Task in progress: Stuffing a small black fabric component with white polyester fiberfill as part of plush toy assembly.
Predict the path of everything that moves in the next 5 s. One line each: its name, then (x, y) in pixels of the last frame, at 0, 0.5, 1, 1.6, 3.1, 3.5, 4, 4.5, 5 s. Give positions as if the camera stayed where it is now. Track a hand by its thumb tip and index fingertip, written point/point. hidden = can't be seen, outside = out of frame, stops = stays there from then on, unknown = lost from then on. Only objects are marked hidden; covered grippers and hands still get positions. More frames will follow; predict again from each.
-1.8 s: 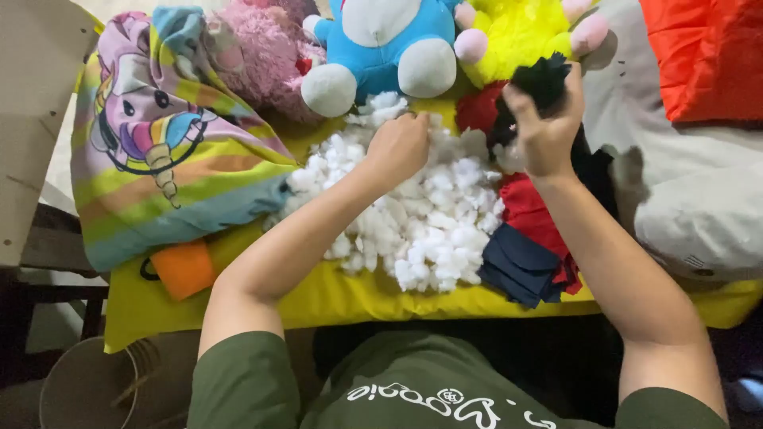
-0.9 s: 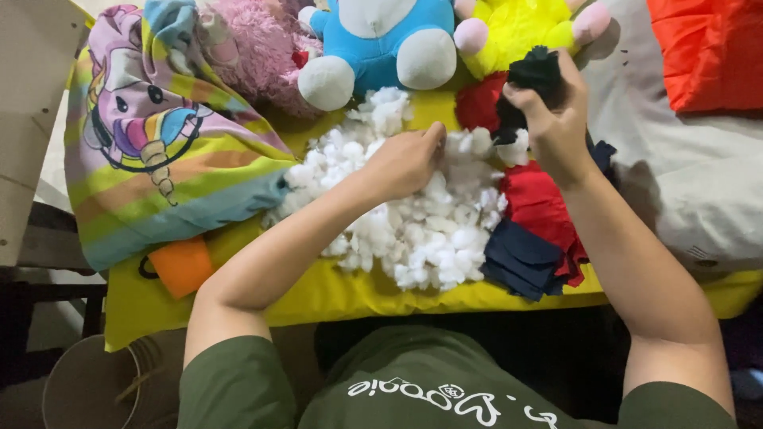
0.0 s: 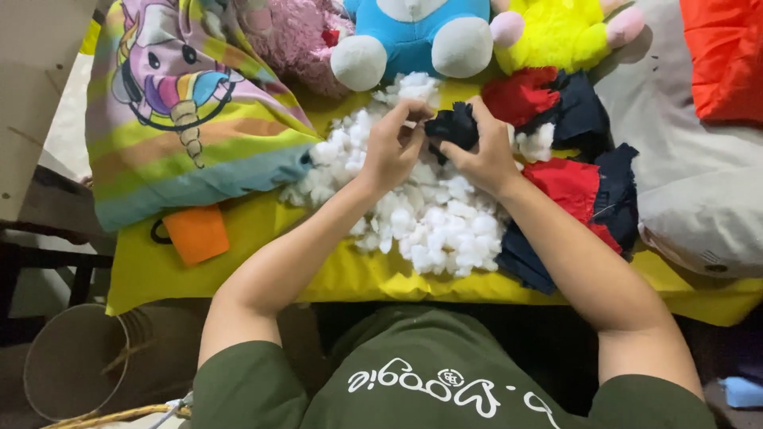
left hand: (421, 120)/(431, 113) (457, 147)/(439, 132) (434, 128)/(431, 120) (438, 130)/(440, 126) (440, 128)/(427, 116) (446, 130)/(438, 121) (445, 132)/(437, 128) (443, 128)/(432, 125) (435, 129)/(434, 131)
right hand: (442, 145)/(454, 118) (437, 144)/(454, 101) (445, 139)/(461, 100) (459, 118)/(447, 113) (462, 119)/(463, 112) (453, 126)/(450, 114) (458, 119)/(456, 115) (463, 111)/(460, 112) (446, 130)/(456, 121)

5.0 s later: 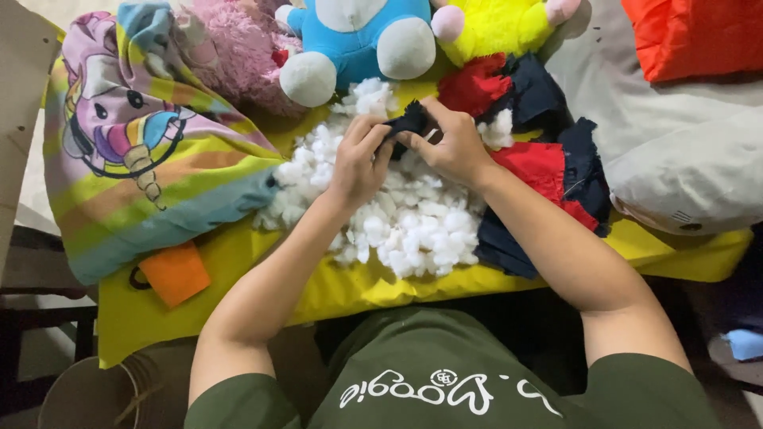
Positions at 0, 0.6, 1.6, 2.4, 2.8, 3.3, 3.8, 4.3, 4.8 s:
small black fabric piece: (408, 124) (444, 86) (414, 141) (467, 101) (431, 131) (421, 131) (413, 138) (416, 135) (423, 135)
white fiberfill tuft: hidden hidden hidden hidden (398, 128) (366, 138) (369, 134) (381, 138) (396, 139)
left hand: (391, 133)/(391, 136) (397, 144)/(398, 128) (388, 135)/(390, 134) (399, 136)/(400, 138) (403, 137)/(390, 111) (380, 124)/(377, 123) (372, 127)/(372, 125) (384, 133)/(383, 130) (396, 142)/(395, 143)
right hand: (402, 133)/(411, 123) (458, 82)/(469, 61) (390, 150)/(401, 126) (455, 92)/(458, 82) (414, 131)/(412, 112) (398, 144)/(415, 100) (391, 161)/(407, 115) (393, 157)/(406, 113) (400, 154)/(410, 116)

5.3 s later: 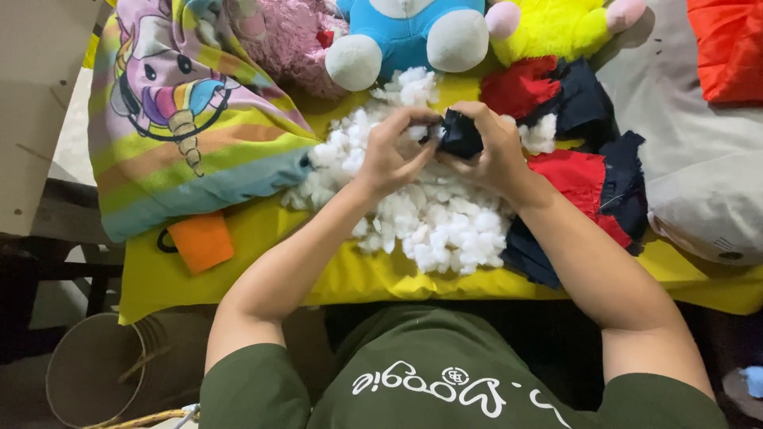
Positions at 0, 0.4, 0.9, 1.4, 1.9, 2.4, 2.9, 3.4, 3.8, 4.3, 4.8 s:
small black fabric piece: (459, 135) (448, 135) (458, 126) (458, 132) (459, 129) (457, 126) (459, 107) (446, 109) (447, 113) (451, 116) (437, 117)
left hand: (438, 139)/(437, 115) (425, 135)/(419, 121) (445, 142)/(441, 124) (451, 143)/(448, 134) (419, 114)/(419, 113) (440, 135)/(436, 126) (450, 122)/(445, 109) (446, 112)/(443, 108) (450, 126)/(439, 96) (453, 125)/(446, 103) (438, 128)/(438, 90)
right hand: (427, 155)/(448, 110) (435, 157)/(440, 108) (437, 141)/(460, 97) (431, 146)/(440, 110) (436, 141)/(458, 112) (440, 149)/(461, 100) (443, 136)/(472, 97) (454, 126)/(466, 102) (451, 127)/(464, 112) (450, 130)/(468, 120) (448, 133)/(453, 117)

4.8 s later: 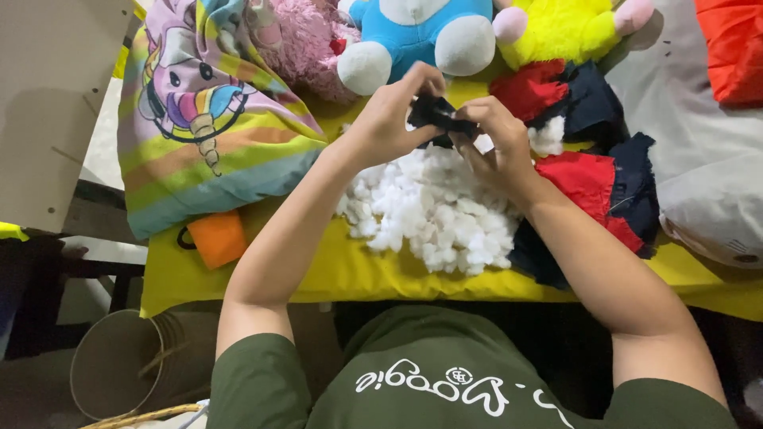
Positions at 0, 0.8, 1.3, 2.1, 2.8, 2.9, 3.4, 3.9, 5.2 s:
small black fabric piece: (441, 118) (437, 129) (436, 132) (431, 137) (433, 133) (433, 133) (434, 135) (440, 135) (443, 133)
left hand: (442, 128)/(440, 91) (440, 130)/(443, 110) (438, 134)/(441, 117) (438, 135)/(438, 127) (437, 132)/(441, 121) (439, 131)/(442, 121) (440, 131)/(442, 125) (445, 130)/(447, 122) (441, 132)/(440, 120)
right hand: (452, 133)/(457, 118) (440, 139)/(443, 111) (439, 142)/(442, 120) (437, 137)/(441, 136) (449, 121)/(446, 129) (450, 121)/(447, 130) (450, 123)/(446, 133) (454, 120)/(455, 130) (540, 161)/(553, 142)

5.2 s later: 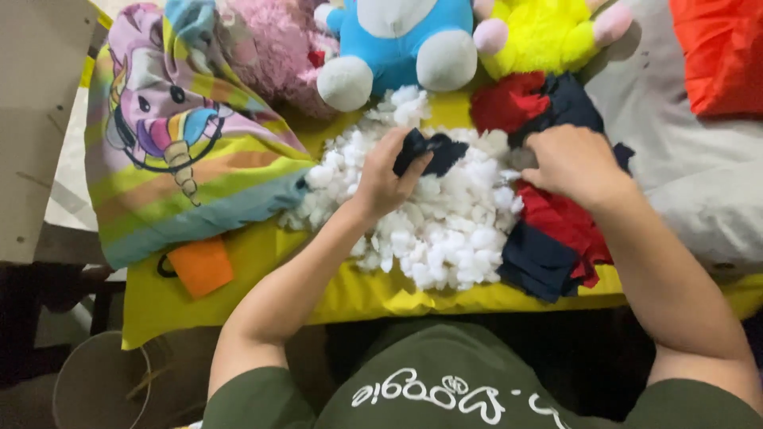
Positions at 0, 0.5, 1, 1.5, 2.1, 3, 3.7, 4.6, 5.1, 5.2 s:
small black fabric piece: (429, 153) (420, 163) (418, 161) (419, 161) (424, 153) (423, 152) (421, 158) (436, 154) (446, 145) (446, 144)
left hand: (427, 152)/(426, 140) (429, 157)/(419, 149) (415, 143)/(417, 147) (436, 166)/(425, 136) (442, 167)/(425, 135) (424, 154)/(421, 138) (422, 151)/(417, 151) (411, 148)/(430, 145) (428, 152)/(427, 144) (430, 155)/(428, 142)
right hand: (525, 175)/(537, 154) (457, 147)/(446, 127) (467, 136)/(457, 134) (445, 131)/(448, 133) (443, 137)/(445, 134) (439, 145)/(439, 142) (431, 166)/(429, 153) (436, 160)/(433, 146) (448, 152)/(452, 128) (444, 150)/(453, 126)

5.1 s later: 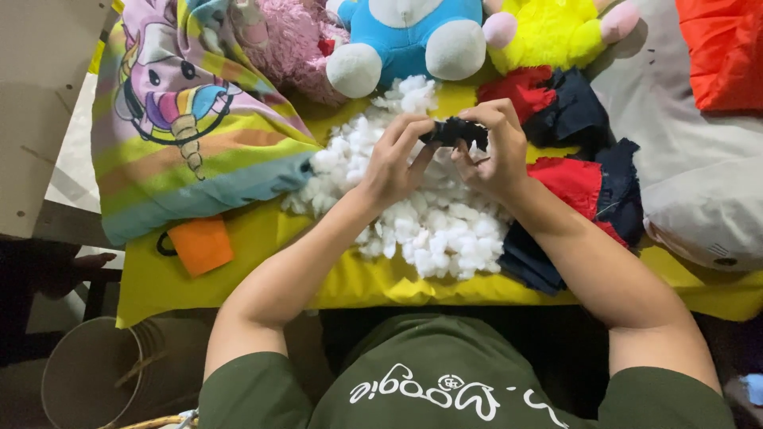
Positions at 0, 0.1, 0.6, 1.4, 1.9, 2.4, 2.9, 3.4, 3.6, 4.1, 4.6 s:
small black fabric piece: (455, 132) (455, 131) (440, 120) (433, 121) (425, 126) (436, 143) stops
white fiberfill tuft: hidden hidden hidden hidden hidden (465, 118) (469, 119) (439, 129) (451, 117) (440, 125) hidden
left hand: (436, 140)/(437, 131) (439, 143)/(437, 129) (430, 134)/(418, 118) (411, 122)/(419, 120) (403, 119)/(413, 117) (425, 143)/(431, 135) (447, 153)/(446, 140) (430, 135)/(438, 141) (427, 133)/(432, 148) (432, 139)/(428, 146) (445, 150)/(438, 141)
right hand: (456, 140)/(462, 114) (453, 138)/(463, 112) (446, 132)/(457, 108) (453, 126)/(470, 98) (456, 137)/(458, 132) (474, 120)/(463, 103) (474, 123)/(471, 108) (451, 123)/(446, 122) (479, 101)/(471, 97) (455, 120)/(457, 94) (465, 125)/(463, 120)

